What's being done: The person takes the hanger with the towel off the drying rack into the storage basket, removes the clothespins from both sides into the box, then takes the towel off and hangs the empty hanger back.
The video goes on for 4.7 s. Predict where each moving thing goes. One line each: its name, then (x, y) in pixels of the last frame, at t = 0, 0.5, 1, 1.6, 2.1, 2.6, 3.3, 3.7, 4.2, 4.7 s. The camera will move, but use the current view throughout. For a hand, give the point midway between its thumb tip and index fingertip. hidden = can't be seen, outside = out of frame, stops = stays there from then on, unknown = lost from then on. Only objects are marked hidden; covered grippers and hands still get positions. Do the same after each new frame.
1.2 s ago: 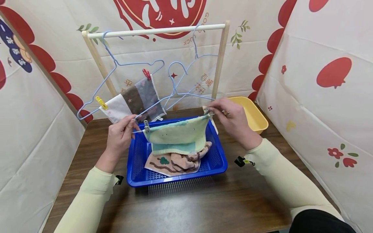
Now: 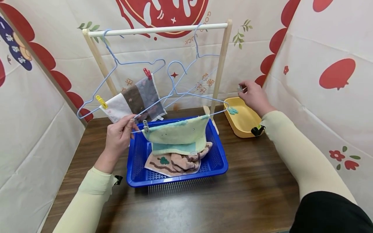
green and teal towel: (178, 136) (177, 135) (178, 136) (178, 135) (178, 135) (178, 136) (176, 137) (175, 146) (172, 147) (172, 147)
gray clothespin: (241, 89) (242, 100) (240, 105) (237, 109) stops
right hand: (244, 89) (247, 102) (249, 108) (247, 110) (245, 105) (245, 86) (187, 115) (159, 124) (152, 125) (152, 124)

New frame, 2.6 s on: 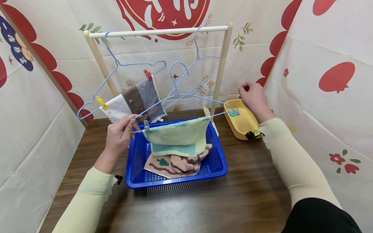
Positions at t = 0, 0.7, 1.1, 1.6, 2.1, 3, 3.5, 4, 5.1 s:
green and teal towel: (178, 137) (176, 138) (175, 147) (172, 148) (172, 148) (169, 147) (175, 139) (177, 136) (177, 137)
gray clothespin: (146, 127) (146, 127) (146, 127) (147, 126) (147, 128) (152, 122) (174, 112) (229, 75) (244, 94)
right hand: (245, 88) (187, 117) (158, 125) (151, 127) (152, 125) (157, 124) (181, 110) (235, 72) (250, 96)

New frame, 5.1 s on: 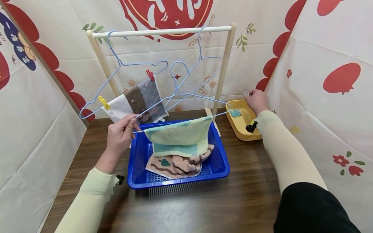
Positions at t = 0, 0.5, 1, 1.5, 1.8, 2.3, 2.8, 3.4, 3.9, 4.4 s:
gray clothespin: (247, 95) (246, 102) (243, 110) stops
right hand: (252, 97) (251, 106) (252, 110) (252, 113) (252, 113) (247, 95) (220, 99) (185, 127) stops

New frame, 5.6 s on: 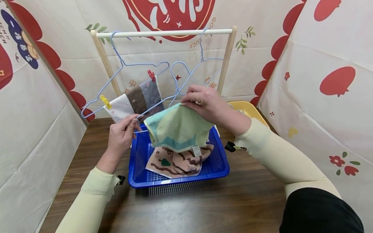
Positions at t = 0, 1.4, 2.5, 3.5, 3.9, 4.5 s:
green and teal towel: (178, 128) (179, 99) (168, 136) (161, 162) stops
right hand: (187, 105) (202, 59) (181, 100) (169, 151) (177, 163) (176, 164)

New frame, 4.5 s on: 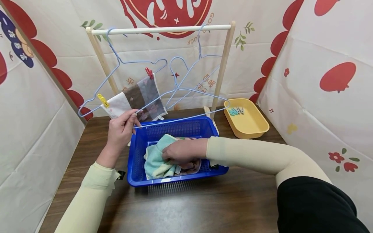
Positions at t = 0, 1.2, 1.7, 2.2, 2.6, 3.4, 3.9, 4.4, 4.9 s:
light blue wire hanger: (178, 89) (175, 86) (165, 82) (127, 63) (117, 52) (167, 56) (174, 61) stops
left hand: (143, 114) (139, 112) (128, 111) (88, 99) (77, 90) (137, 84) (147, 90) (142, 94) (108, 95)
right hand: (175, 163) (216, 129) stops

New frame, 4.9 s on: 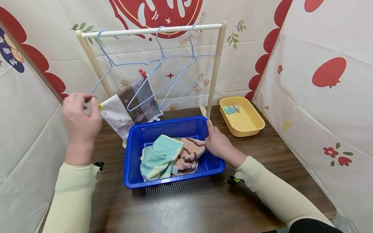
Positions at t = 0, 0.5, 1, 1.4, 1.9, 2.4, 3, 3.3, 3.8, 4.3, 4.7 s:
light blue notched hanger: (112, 65) (112, 65) (112, 66) (114, 65) (105, 59) (88, 54) (82, 54) (83, 50) (94, 63) (124, 77) (145, 79)
white, brown and gray striped towel: (131, 106) (130, 106) (129, 106) (131, 105) (127, 105) (119, 105) (118, 109) (125, 115) (131, 129) (144, 146) (159, 139)
yellow clothespin: (100, 107) (96, 104) (97, 103) (99, 104) (93, 102) (75, 103) (67, 110) (65, 110) (67, 120) (88, 124) (110, 122)
red clothespin: (143, 74) (143, 74) (143, 74) (145, 74) (139, 69) (132, 65) (140, 71) (146, 72) (157, 91) (177, 108) (192, 105)
left hand: (100, 98) (85, 102) (90, 102) (91, 104) (83, 100) (60, 100) (52, 104) (50, 104) (56, 111) (83, 115) (103, 114)

